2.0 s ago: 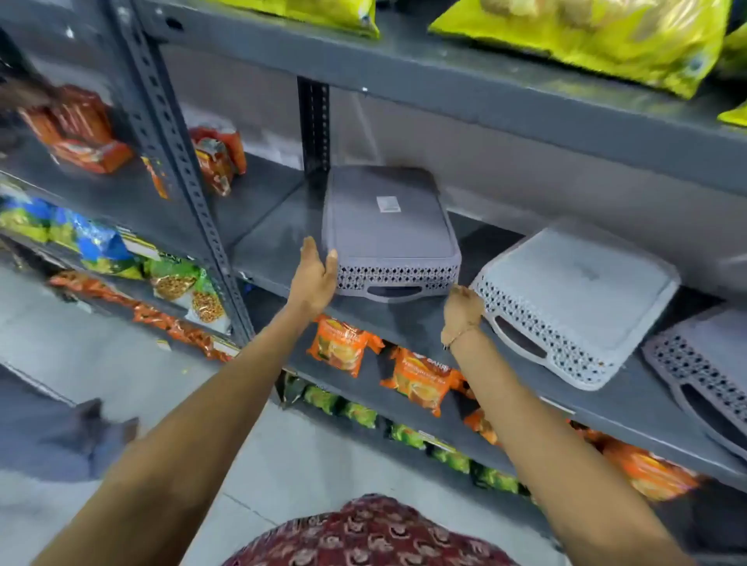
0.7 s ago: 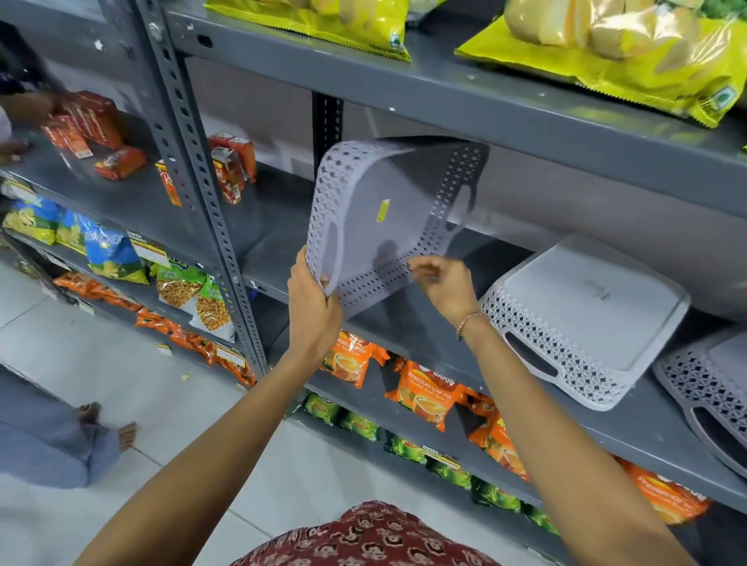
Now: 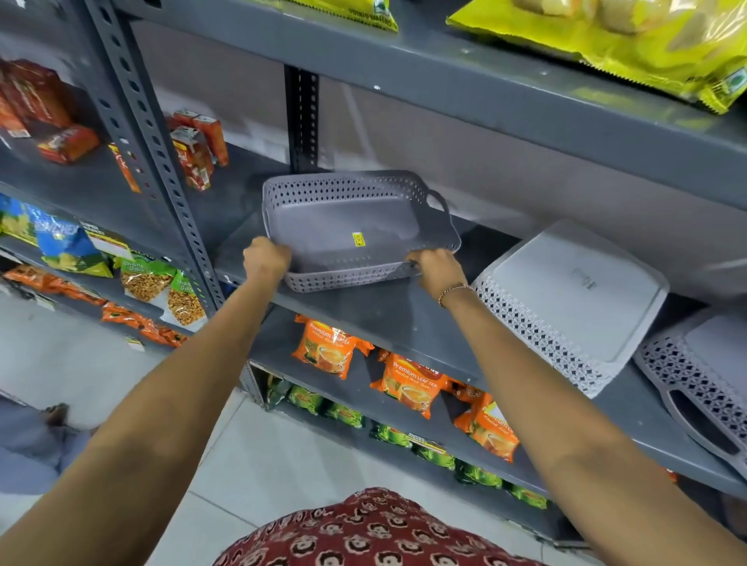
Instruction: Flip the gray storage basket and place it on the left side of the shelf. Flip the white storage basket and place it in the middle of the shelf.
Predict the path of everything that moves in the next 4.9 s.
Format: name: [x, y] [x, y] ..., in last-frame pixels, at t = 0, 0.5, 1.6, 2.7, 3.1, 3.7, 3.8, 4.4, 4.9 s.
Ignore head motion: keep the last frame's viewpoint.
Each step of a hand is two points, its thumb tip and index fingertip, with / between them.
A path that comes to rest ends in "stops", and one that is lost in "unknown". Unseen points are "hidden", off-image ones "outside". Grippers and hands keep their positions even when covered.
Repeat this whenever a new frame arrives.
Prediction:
gray perforated storage basket: [354, 231] [357, 231] [320, 220] stops
white perforated storage basket: [567, 305] [567, 305] [567, 305] [571, 285] [547, 272] [544, 295] [547, 296] [547, 288] [538, 297]
left hand: [278, 254]/[265, 254] [357, 275]/[361, 267] [422, 269]/[436, 247] [540, 350]/[541, 277] [550, 303]/[518, 260] [502, 286]/[476, 286] [528, 293]/[490, 263] [535, 353]/[530, 346] [477, 335]/[482, 330]
right hand: [432, 274]/[413, 268] [427, 277]/[410, 268] [472, 271]/[460, 266] [637, 342]/[637, 338] [633, 355]/[613, 325] [617, 347]/[603, 342] [613, 348]/[598, 342] [596, 350]/[581, 342] [559, 359]/[534, 340]

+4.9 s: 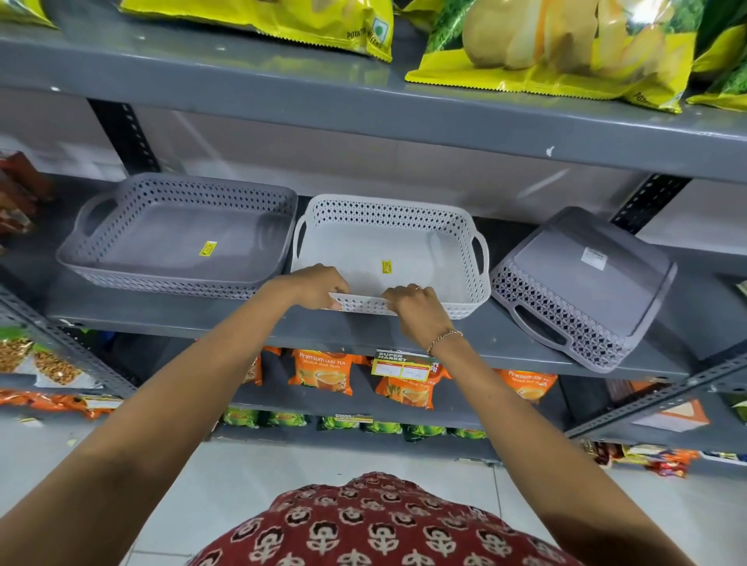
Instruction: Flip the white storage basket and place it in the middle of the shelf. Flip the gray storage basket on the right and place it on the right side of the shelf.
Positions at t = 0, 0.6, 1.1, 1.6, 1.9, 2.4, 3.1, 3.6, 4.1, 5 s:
gray perforated storage basket: [584, 286] [584, 286] [556, 281] [564, 268] [601, 244] [557, 266] [564, 271] [570, 278] [573, 280] [579, 277]
left hand: [336, 306]/[345, 299] [431, 284]/[439, 270] [565, 353]/[586, 289] [593, 345]/[601, 277] [664, 327]/[625, 262] [558, 265]/[524, 271] [575, 328]/[564, 327] [549, 335]/[533, 275] [443, 322]/[440, 313] [448, 315]/[447, 306]
right hand: [412, 306]/[390, 295] [472, 277]/[463, 272] [662, 351]/[652, 350] [665, 336]/[667, 339] [710, 323]/[705, 307] [650, 334]/[634, 329] [624, 326]/[614, 321] [595, 339]/[591, 320] [593, 335]/[567, 319] [590, 329]/[570, 318]

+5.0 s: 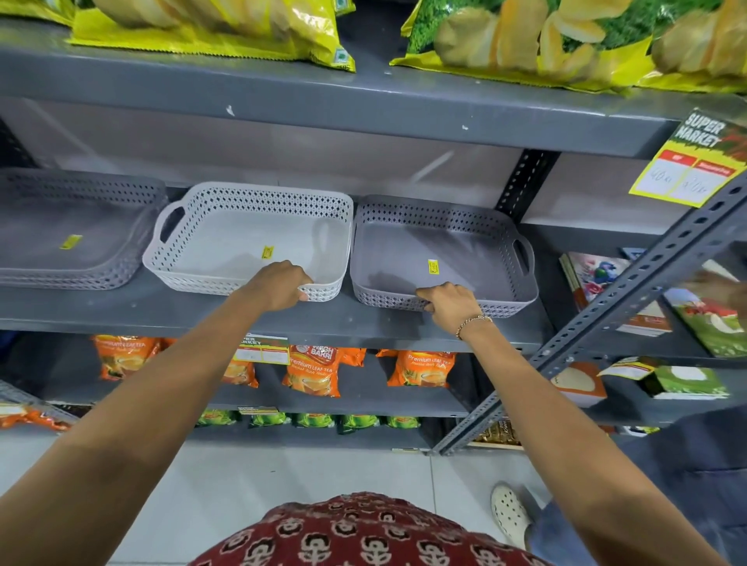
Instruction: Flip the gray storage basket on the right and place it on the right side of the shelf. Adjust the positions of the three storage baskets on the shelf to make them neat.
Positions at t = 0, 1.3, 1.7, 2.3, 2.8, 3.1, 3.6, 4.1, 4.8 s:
gray perforated storage basket: [61, 229] [61, 229] [79, 229] [86, 230] [74, 232] [64, 231] [48, 231] stops
white perforated storage basket: [254, 240] [226, 242] [237, 241] [244, 241] [250, 242] [252, 241] [246, 242] [246, 242] [254, 246]
left hand: [300, 296]/[306, 288] [71, 249]/[81, 243] [60, 282]/[78, 276] [75, 281]/[97, 274] [79, 285]/[101, 277] [82, 286]/[103, 277] [120, 261]/[121, 217] [278, 293]/[289, 261] [273, 297]/[293, 285]
right hand: [436, 304]/[421, 294] [159, 272]/[174, 255] [194, 285]/[182, 272] [193, 282]/[184, 275] [193, 282]/[186, 268] [192, 281]/[186, 270] [189, 275]/[184, 264] [352, 277]/[360, 267] [408, 302]/[389, 284]

